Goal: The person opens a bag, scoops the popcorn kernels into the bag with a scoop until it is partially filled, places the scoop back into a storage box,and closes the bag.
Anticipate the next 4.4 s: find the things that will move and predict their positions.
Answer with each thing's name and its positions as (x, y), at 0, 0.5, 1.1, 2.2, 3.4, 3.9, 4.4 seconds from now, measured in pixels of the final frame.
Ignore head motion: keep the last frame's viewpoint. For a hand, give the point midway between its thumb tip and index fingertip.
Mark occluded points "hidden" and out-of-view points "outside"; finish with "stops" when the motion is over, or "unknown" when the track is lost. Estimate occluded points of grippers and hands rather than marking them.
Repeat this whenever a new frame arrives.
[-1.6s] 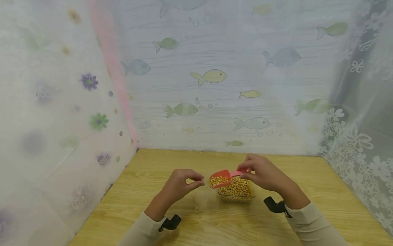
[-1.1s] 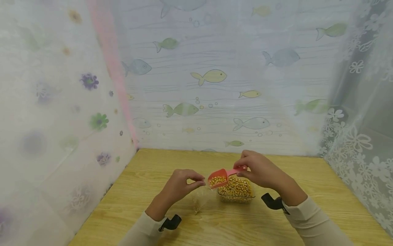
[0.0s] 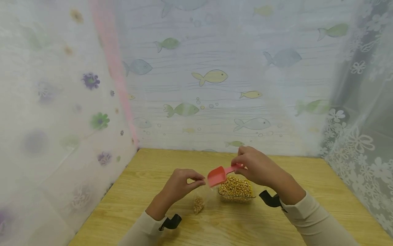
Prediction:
red plastic scoop: (219, 176) (219, 174) (231, 173) (252, 177) (244, 180) (241, 183) (239, 185)
right hand: (232, 173) (234, 173) (248, 174) (265, 177) (256, 180) (251, 181) (249, 184)

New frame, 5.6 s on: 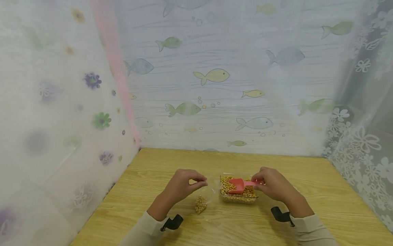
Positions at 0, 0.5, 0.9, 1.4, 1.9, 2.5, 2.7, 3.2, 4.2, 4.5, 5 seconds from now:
red plastic scoop: (238, 185) (238, 186) (239, 184) (239, 181) (238, 178) (235, 178) (232, 179) (227, 182) (223, 183) stops
right hand: (250, 185) (250, 186) (251, 185) (253, 183) (252, 179) (249, 179) (247, 179) (242, 181) (237, 181) stops

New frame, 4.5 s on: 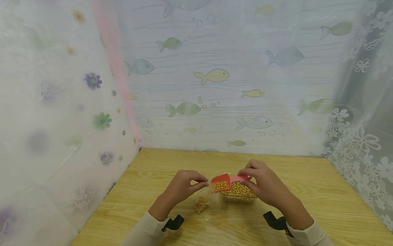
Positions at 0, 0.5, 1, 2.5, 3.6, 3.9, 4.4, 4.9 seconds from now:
red plastic scoop: (223, 182) (223, 181) (222, 180) (242, 177) (254, 180) (250, 182) (245, 183) (244, 184)
right hand: (237, 181) (237, 180) (234, 179) (256, 175) (263, 177) (260, 180) (257, 183) (256, 185)

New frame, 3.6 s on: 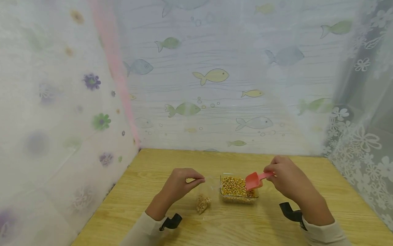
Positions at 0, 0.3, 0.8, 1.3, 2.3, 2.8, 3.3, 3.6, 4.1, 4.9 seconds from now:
red plastic scoop: (254, 180) (250, 182) (246, 184) (244, 184) (239, 185) (237, 184) (237, 185) (238, 185) (240, 184) (240, 179)
right hand: (263, 178) (260, 180) (257, 183) (256, 185) (252, 188) (250, 187) (249, 187) (250, 186) (253, 186) (254, 181)

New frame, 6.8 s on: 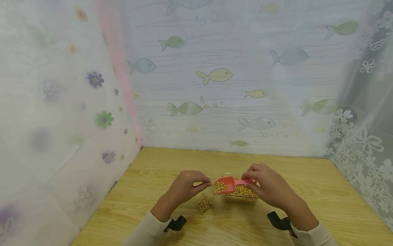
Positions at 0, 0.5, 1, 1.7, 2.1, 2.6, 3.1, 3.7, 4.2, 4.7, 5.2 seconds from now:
red plastic scoop: (227, 185) (226, 185) (226, 183) (226, 181) (225, 181) (226, 181) (231, 178) (237, 179) (245, 185) (255, 185) (255, 187)
right hand: (241, 184) (240, 183) (239, 182) (240, 179) (239, 181) (241, 180) (246, 178) (253, 178) (256, 182) (264, 179) (262, 181)

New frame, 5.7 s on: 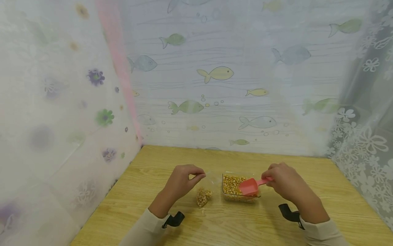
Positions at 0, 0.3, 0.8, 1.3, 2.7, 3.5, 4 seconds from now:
red plastic scoop: (250, 187) (247, 187) (243, 187) (241, 187) (241, 179) (232, 176) (226, 176)
right hand: (261, 184) (258, 186) (255, 190) (252, 189) (254, 186) (246, 179) (240, 177)

